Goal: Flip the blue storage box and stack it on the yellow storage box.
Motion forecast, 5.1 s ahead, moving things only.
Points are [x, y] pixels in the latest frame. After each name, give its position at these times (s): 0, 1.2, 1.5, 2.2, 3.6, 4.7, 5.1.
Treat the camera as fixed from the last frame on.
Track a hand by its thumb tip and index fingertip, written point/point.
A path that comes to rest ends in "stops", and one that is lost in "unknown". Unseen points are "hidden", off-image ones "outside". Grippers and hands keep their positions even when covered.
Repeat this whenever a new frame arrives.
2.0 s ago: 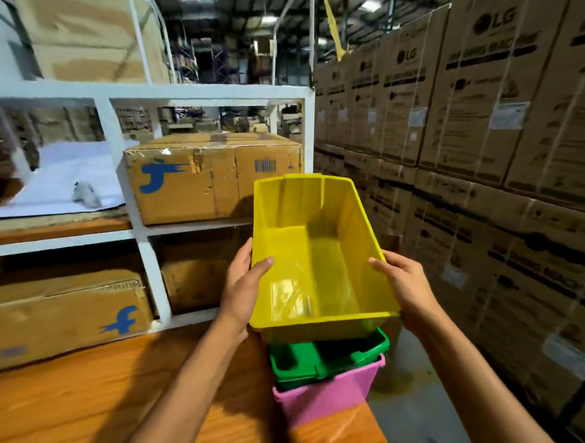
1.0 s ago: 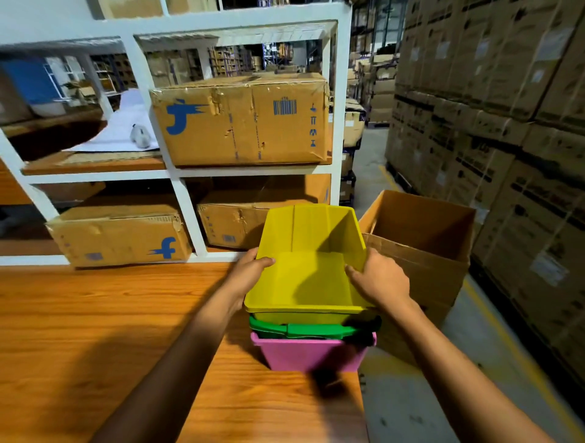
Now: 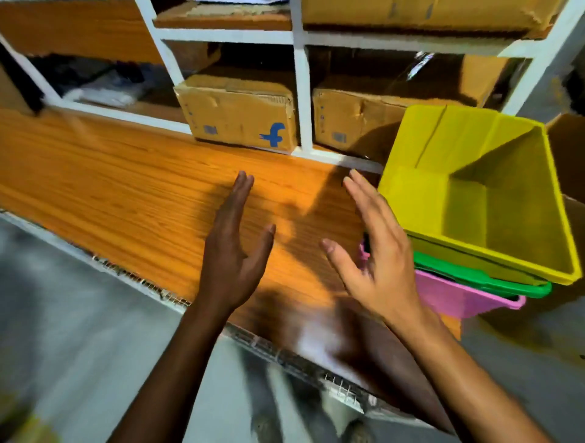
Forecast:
left hand: [263, 226]/[241, 179] outside outside outside outside outside outside
right hand: [317, 236]/[340, 186] outside outside outside outside outside outside

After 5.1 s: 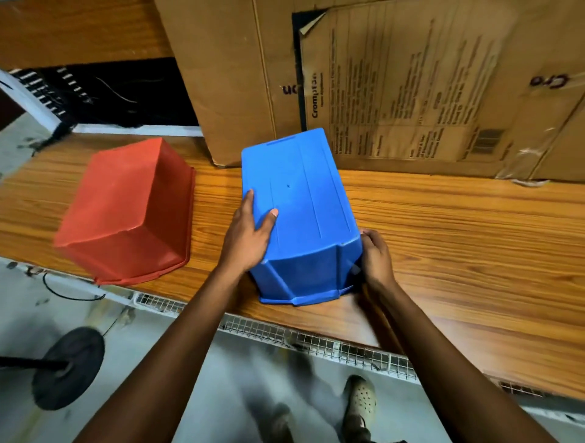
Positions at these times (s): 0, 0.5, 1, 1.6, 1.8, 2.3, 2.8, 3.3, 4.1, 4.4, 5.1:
blue storage box: [302, 217] [316, 223] [315, 251] [284, 258] [290, 260] [303, 297] [321, 253] [338, 237] outside hidden hidden
left hand: [274, 209]/[250, 189] [254, 224]/[251, 205] [246, 215]/[253, 213] [237, 228]/[231, 223] [216, 248]/[235, 236] [249, 235]/[272, 226] [246, 222]/[257, 210] [276, 231]/[286, 227] outside outside unknown
right hand: [355, 233]/[350, 236] [366, 238]/[371, 222] [324, 242]/[333, 217] [272, 251]/[268, 251] [284, 252]/[281, 255] [297, 250]/[302, 213] [373, 247]/[390, 252] [396, 269]/[390, 282] outside unknown

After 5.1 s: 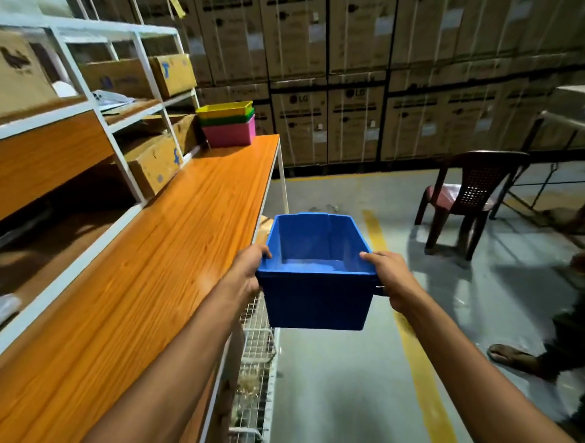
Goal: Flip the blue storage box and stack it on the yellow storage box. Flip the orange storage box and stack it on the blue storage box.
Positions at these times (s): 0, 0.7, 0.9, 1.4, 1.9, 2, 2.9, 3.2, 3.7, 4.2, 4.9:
blue storage box: [318, 270] [309, 156] [313, 138] [295, 103] [271, 74] [267, 74] [237, 79] [236, 87] [236, 99] stops
left hand: [269, 254]/[274, 249] [283, 154]/[280, 153] [292, 137]/[288, 137] [278, 113]/[279, 105] [258, 89]/[260, 79] [256, 88]/[255, 79] [237, 85]/[232, 80] [235, 84]/[227, 85] [232, 95]/[228, 97] [243, 95]/[236, 92] [279, 121]/[274, 123]
right hand: [358, 249]/[356, 254] [335, 151]/[332, 150] [336, 134]/[334, 132] [313, 107]/[314, 103] [290, 84]/[291, 79] [284, 83]/[285, 78] [249, 79]/[246, 77] [241, 79]/[239, 80] [242, 91]/[238, 94] [251, 95]/[242, 95] [277, 116]/[267, 118]

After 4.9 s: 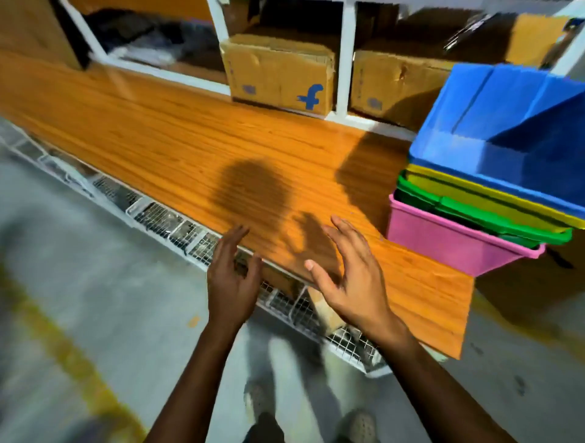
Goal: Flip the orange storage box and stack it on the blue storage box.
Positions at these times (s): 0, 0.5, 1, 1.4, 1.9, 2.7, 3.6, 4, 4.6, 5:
left hand: [257, 251]/[250, 228] [16, 284]/[7, 270] outside outside outside outside outside outside outside outside
right hand: [308, 259]/[321, 228] [83, 269]/[99, 240] [3, 211]/[19, 194] outside outside outside outside outside outside outside

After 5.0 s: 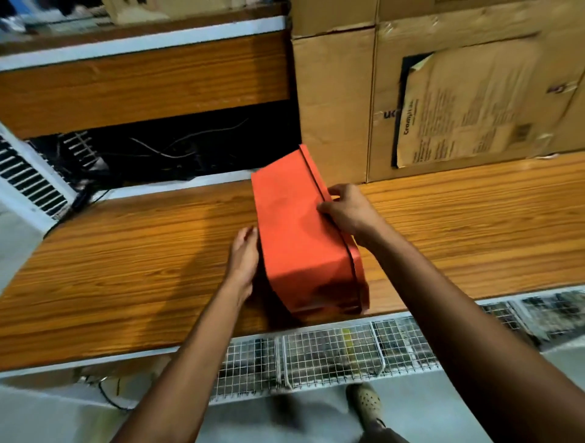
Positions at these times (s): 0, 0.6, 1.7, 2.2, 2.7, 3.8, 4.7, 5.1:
orange storage box: [309, 233] [264, 248] [512, 233] outside outside outside outside outside
left hand: [258, 228]/[257, 228] [219, 243]/[226, 232] [450, 239]/[464, 226] outside outside outside outside outside
right hand: [315, 205]/[314, 202] [302, 259]/[314, 227] outside/[569, 291] outside outside outside outside outside

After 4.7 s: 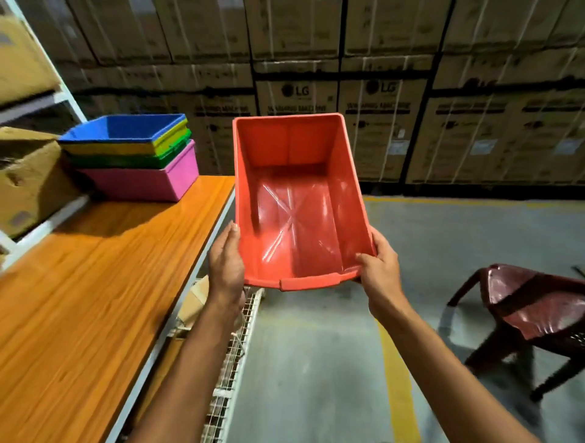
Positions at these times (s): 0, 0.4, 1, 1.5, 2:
orange storage box: [300, 203] [256, 97] [171, 39] [131, 61] [148, 106]
left hand: [236, 219]/[248, 212] [215, 116]/[211, 116] [154, 66]/[144, 51] [126, 79]/[109, 66] [145, 111]/[122, 106]
right hand: [353, 256]/[347, 220] [303, 138]/[298, 113] [219, 73]/[209, 55] [173, 79]/[163, 69] [169, 105]/[160, 107]

